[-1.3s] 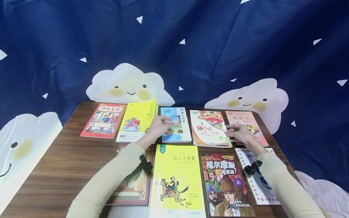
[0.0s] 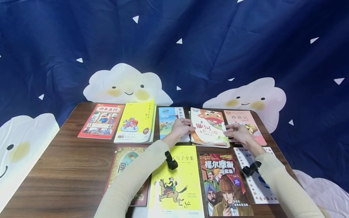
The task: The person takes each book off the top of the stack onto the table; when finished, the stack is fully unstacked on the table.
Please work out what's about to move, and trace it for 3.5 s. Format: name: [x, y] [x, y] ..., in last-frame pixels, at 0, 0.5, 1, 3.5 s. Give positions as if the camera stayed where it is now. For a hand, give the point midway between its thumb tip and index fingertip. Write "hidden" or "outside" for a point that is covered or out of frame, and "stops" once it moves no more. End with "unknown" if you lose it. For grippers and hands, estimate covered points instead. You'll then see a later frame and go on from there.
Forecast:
white book with orange cat cover: [209, 127] [207, 127] [201, 124] hidden
left hand: [198, 124] [195, 123] [191, 121] unknown

